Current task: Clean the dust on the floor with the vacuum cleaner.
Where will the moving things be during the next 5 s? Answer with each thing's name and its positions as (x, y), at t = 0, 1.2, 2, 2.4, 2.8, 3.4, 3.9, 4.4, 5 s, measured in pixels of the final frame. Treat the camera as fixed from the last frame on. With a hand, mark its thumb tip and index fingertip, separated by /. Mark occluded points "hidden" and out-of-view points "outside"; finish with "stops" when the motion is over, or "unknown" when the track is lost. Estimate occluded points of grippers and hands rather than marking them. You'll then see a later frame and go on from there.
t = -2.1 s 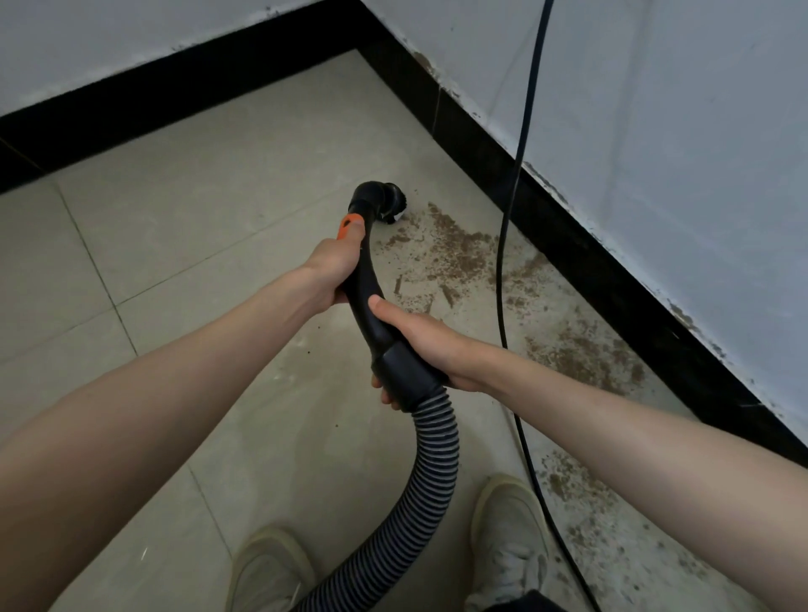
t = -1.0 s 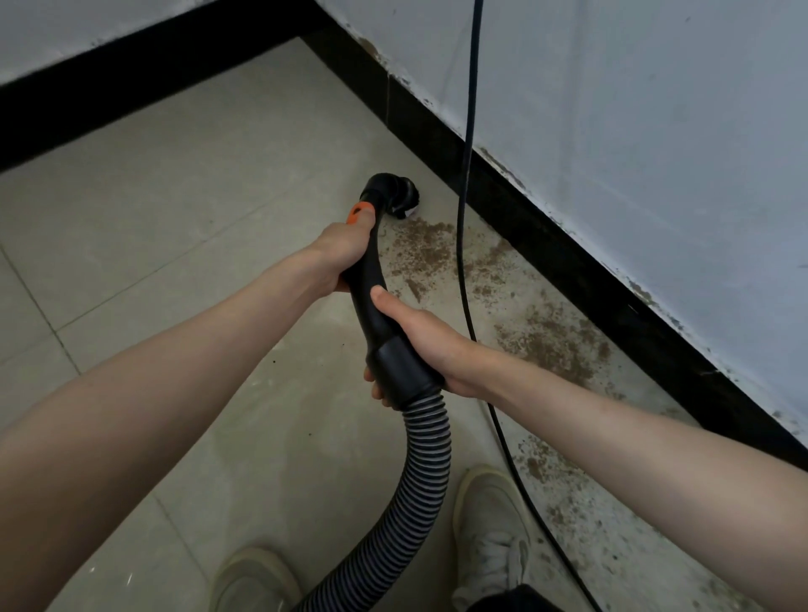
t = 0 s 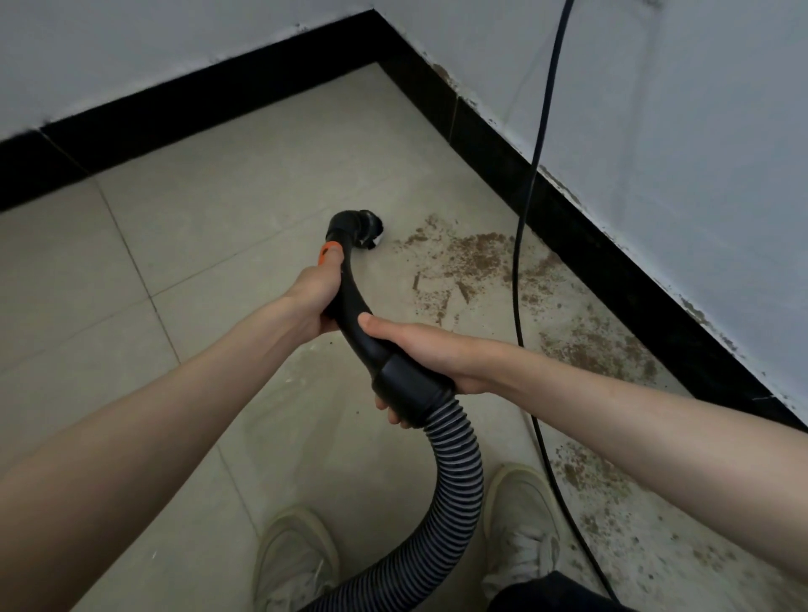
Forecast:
black and orange vacuum wand with hose: (348, 307) (419, 290) (448, 281) (449, 256) (488, 294) (491, 304) (421, 291) (447, 302) (484, 302)
left hand: (339, 243)/(352, 275) (423, 225)/(425, 264) (456, 217)/(454, 254) (463, 198)/(458, 236) (498, 233)/(496, 269) (507, 241)/(502, 282) (433, 227)/(430, 265) (465, 239)/(459, 277) (506, 241)/(499, 282)
right hand: (353, 319)/(370, 380) (420, 305)/(420, 361) (448, 290)/(443, 344) (451, 266)/(443, 315) (490, 308)/(479, 366) (490, 320)/(474, 375) (423, 304)/(418, 358) (447, 315)/(436, 367) (479, 314)/(461, 368)

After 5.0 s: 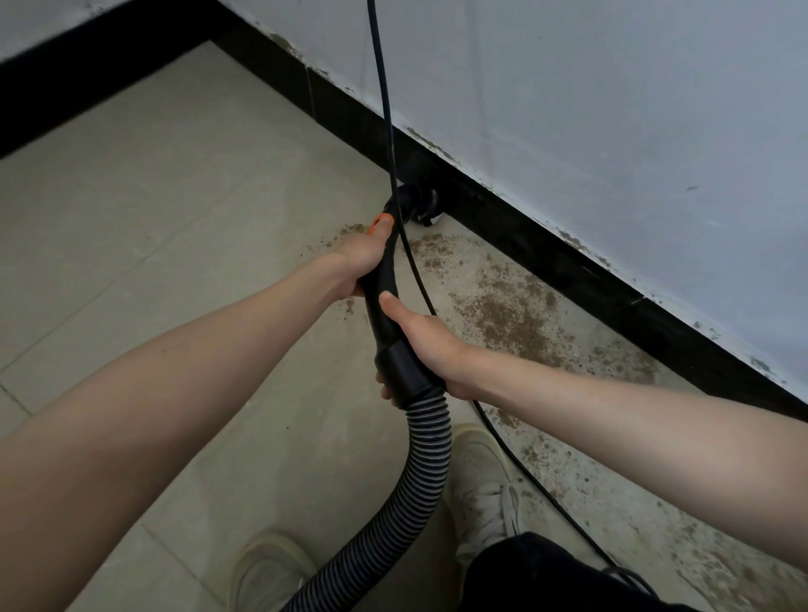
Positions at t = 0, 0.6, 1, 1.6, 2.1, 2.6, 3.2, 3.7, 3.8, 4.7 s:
black and orange vacuum wand with hose: (381, 280) (309, 285) (259, 270) outside hidden hidden hidden hidden hidden hidden
left hand: (388, 213)/(395, 255) (308, 214)/(321, 254) (257, 197)/(273, 237) outside unknown
right hand: (374, 296)/(373, 353) (309, 302)/(317, 363) (251, 307)/(253, 338) outside unknown

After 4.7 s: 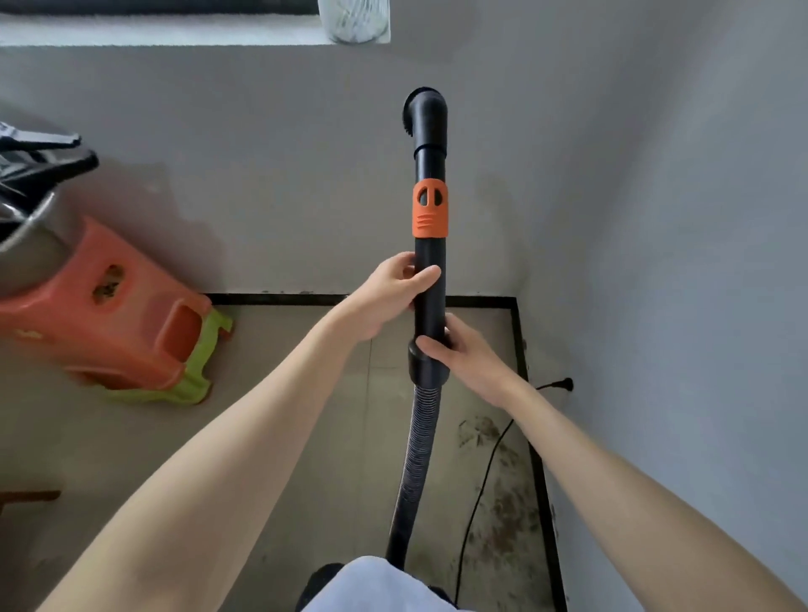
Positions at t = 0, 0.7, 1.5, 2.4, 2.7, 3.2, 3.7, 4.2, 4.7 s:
black and orange vacuum wand with hose: (431, 250) (442, 249) (512, 279) (454, 382) (436, 406) (422, 412) (404, 421) (393, 420) (382, 432)
left hand: (436, 270)/(434, 266) (440, 275)/(444, 266) (494, 293)/(502, 296) (454, 386)/(451, 391) (436, 409)/(434, 413) (443, 406)/(439, 409) (425, 413)/(420, 417) (411, 406)/(407, 411) (404, 420)/(400, 424)
right hand: (417, 339)/(417, 326) (423, 327)/(431, 317) (439, 360)/(472, 360) (402, 410)/(410, 411) (401, 415)/(402, 419) (401, 417)/(402, 422) (391, 421)/(390, 429) (383, 422)/(384, 432) (373, 431)/(364, 443)

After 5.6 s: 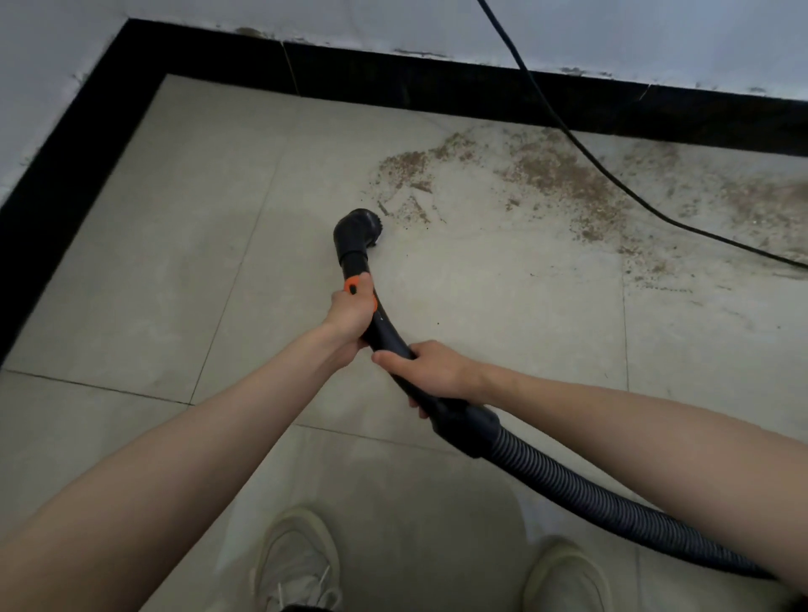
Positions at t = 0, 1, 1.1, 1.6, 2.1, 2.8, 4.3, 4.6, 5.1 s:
black and orange vacuum wand with hose: (379, 328) (417, 216) (420, 213) (459, 208) (418, 221) (467, 209) (370, 301) (393, 268) (441, 232)
left hand: (365, 275)/(361, 295) (415, 151)/(417, 181) (417, 147)/(417, 180) (461, 160)/(455, 191) (405, 167)/(394, 193) (472, 151)/(460, 182) (350, 240)/(360, 269) (377, 202)/(382, 238) (437, 170)/(433, 209)
right hand: (372, 349)/(400, 376) (427, 253)/(440, 268) (428, 248)/(440, 264) (458, 232)/(468, 250) (419, 240)/(434, 260) (466, 226)/(474, 248) (387, 346)/(411, 359) (401, 299)/(418, 315) (442, 254)/(453, 277)

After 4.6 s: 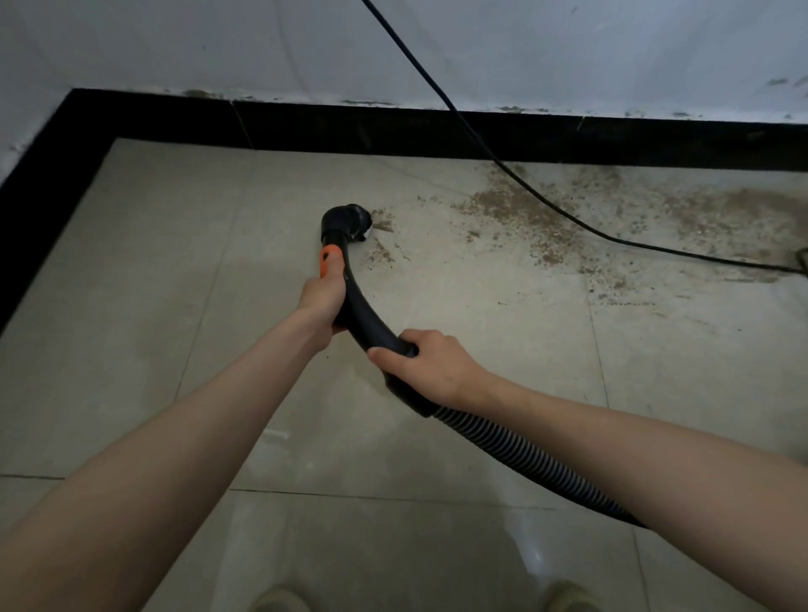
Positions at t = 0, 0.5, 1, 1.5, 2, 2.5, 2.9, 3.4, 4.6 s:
black and orange vacuum wand with hose: (357, 313) (403, 271) (419, 268) (343, 350) (382, 308) (356, 345) (375, 387) (412, 359) (391, 467)
left hand: (336, 247)/(345, 282) (392, 212)/(395, 248) (411, 203)/(409, 239) (312, 283)/(325, 312) (363, 242)/(370, 270) (319, 270)/(326, 299) (338, 317)/(347, 343) (395, 290)/(402, 317) (371, 377)/(375, 395)
right hand: (367, 345)/(387, 360) (405, 295)/(419, 316) (423, 295)/(435, 315) (357, 386)/(385, 401) (391, 336)/(411, 358) (370, 382)/(394, 398) (394, 431)/(421, 450) (424, 402)/(445, 425) (396, 507)/(395, 505)

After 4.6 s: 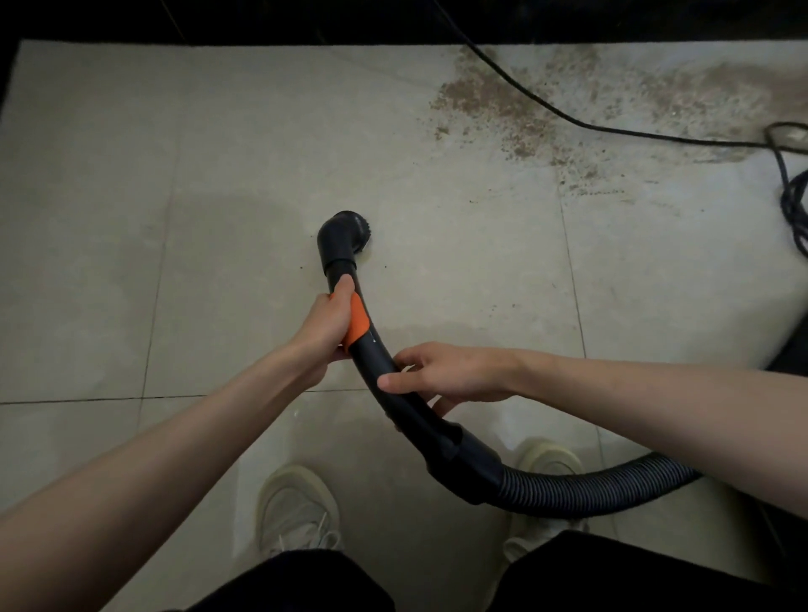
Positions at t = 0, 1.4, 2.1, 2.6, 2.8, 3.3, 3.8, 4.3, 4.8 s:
black and orange vacuum wand with hose: (371, 356) (533, 475) (546, 446) (654, 195) hidden hidden hidden hidden hidden
left hand: (345, 277)/(352, 299) (537, 394)/(531, 412) (538, 360)/(537, 382) outside/(650, 69) unknown
right hand: (376, 383)/(377, 385) (524, 512)/(522, 509) (544, 479)/(549, 500) (689, 327)/(646, 353) unknown

